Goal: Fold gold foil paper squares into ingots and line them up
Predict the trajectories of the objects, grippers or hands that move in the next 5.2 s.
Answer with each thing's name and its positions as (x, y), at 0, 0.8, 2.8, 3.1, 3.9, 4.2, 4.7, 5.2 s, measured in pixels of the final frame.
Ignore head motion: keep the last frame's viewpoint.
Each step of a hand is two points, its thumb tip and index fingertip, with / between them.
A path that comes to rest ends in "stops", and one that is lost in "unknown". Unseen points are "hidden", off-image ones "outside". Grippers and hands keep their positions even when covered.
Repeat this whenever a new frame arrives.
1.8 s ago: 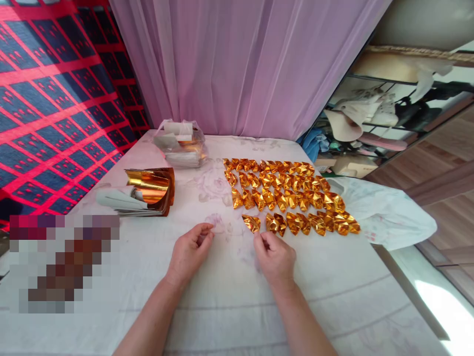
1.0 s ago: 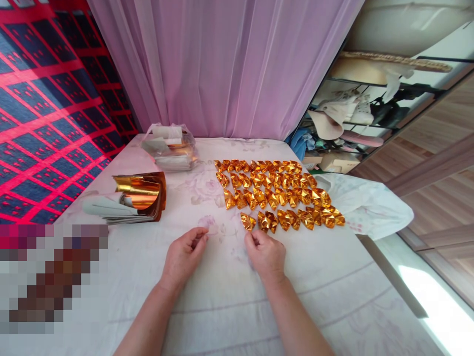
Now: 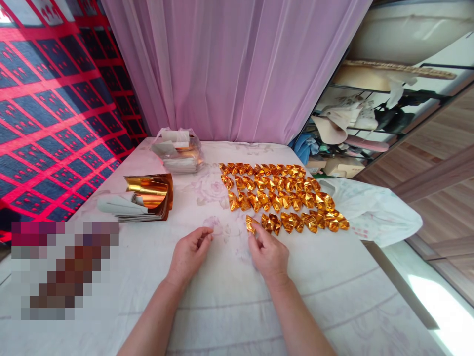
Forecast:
gold foil paper square: hidden hidden (150, 186) (169, 203) (215, 242) (212, 249) (210, 246) (218, 260)
left hand: (209, 237)/(212, 234) (208, 235)/(210, 232) (176, 204)/(173, 194) unknown
right hand: (255, 231)/(252, 226) (246, 238)/(240, 236) (239, 242)/(234, 243) (239, 242)/(233, 242) (236, 247)/(226, 243) (238, 247)/(229, 244) (230, 265)/(219, 251) (230, 272)/(232, 278)

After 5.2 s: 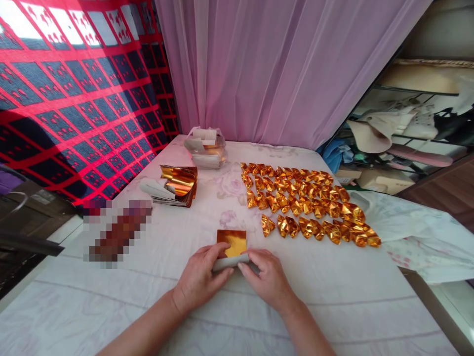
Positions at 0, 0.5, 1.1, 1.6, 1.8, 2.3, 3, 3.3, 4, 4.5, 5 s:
gold foil paper square: (232, 248) (231, 246) (233, 262) (237, 242) (238, 239) (230, 259) (229, 270) (226, 267) (225, 256) (226, 258) (224, 260)
left hand: (226, 267)/(229, 250) (225, 257)/(224, 235) (226, 261)/(231, 253) (228, 267)/(233, 265) (221, 256)/(226, 248) (205, 244)/(213, 227) (223, 264)/(229, 266) (216, 251)/(229, 249) (236, 285)/(236, 265) (232, 279)/(235, 264) (215, 253)/(216, 240)
right hand: (242, 262)/(243, 268) (245, 252)/(243, 257) (249, 246)/(249, 232) (262, 232)/(258, 229) (260, 245)/(255, 238) (255, 285)/(247, 278) (247, 292)/(241, 294) (241, 258)/(236, 257) (237, 246)/(235, 243) (237, 248)/(235, 248) (237, 252)/(236, 242)

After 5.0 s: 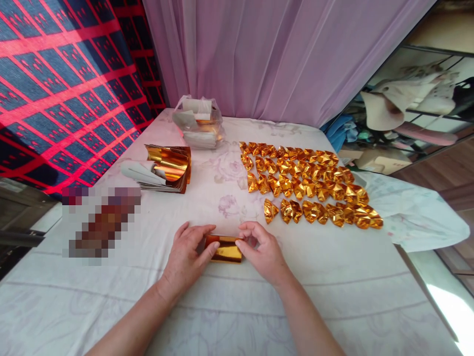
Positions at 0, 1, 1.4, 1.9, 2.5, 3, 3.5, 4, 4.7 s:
gold foil paper square: (225, 249) (222, 246) (223, 246) (224, 246) (227, 245) (227, 241) stops
left hand: (215, 242)/(215, 228) (209, 237)/(209, 228) (209, 237)/(210, 228) (209, 238)/(210, 228) (210, 236)/(213, 229) (211, 232)/(215, 223) (214, 232)/(217, 232) (219, 239)/(218, 231) (220, 243)/(217, 230)
right hand: (238, 241)/(237, 230) (239, 237)/(237, 229) (240, 237)/(238, 229) (240, 237)/(239, 228) (242, 232)/(240, 226) (244, 229)/(239, 224) (243, 230)/(238, 227) (237, 237)/(233, 235) (236, 252)/(233, 235)

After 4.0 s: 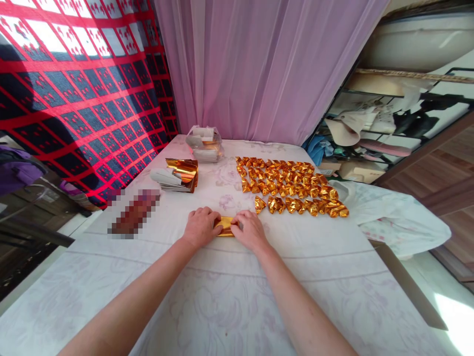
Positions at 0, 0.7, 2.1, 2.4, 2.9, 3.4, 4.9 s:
left hand: (220, 226)/(219, 221) (221, 229)/(219, 221) (220, 235)/(219, 221) (212, 235)/(219, 221) (213, 235)/(221, 223) (214, 236)/(222, 223) (219, 236)/(220, 225)
right hand: (234, 225)/(231, 224) (234, 238)/(231, 225) (236, 239)/(231, 225) (236, 239)/(231, 225) (227, 232)/(232, 226) (234, 235)/(234, 226) (231, 237)/(231, 228)

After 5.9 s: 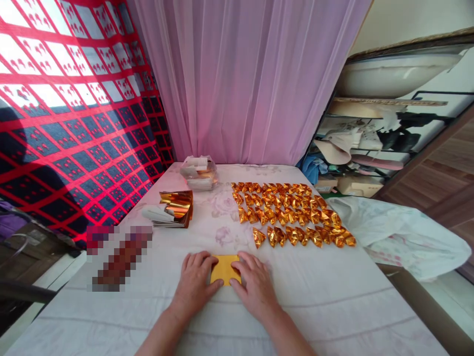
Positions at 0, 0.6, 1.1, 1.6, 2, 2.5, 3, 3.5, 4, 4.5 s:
left hand: (218, 280)/(218, 264) (215, 279)/(218, 262) (214, 277)/(216, 261) (211, 276)/(216, 261) (212, 277)/(216, 261) (209, 281)/(217, 264) (219, 291)/(222, 284) (221, 284)/(223, 281) stops
right hand: (235, 280)/(232, 269) (232, 279)/(234, 273) (229, 282)/(233, 271) (242, 282)/(233, 274) (231, 280)/(234, 271) (239, 284)/(235, 274) (245, 286)/(236, 275) (243, 288)/(236, 276) (242, 282)/(241, 280) (239, 279)/(237, 276)

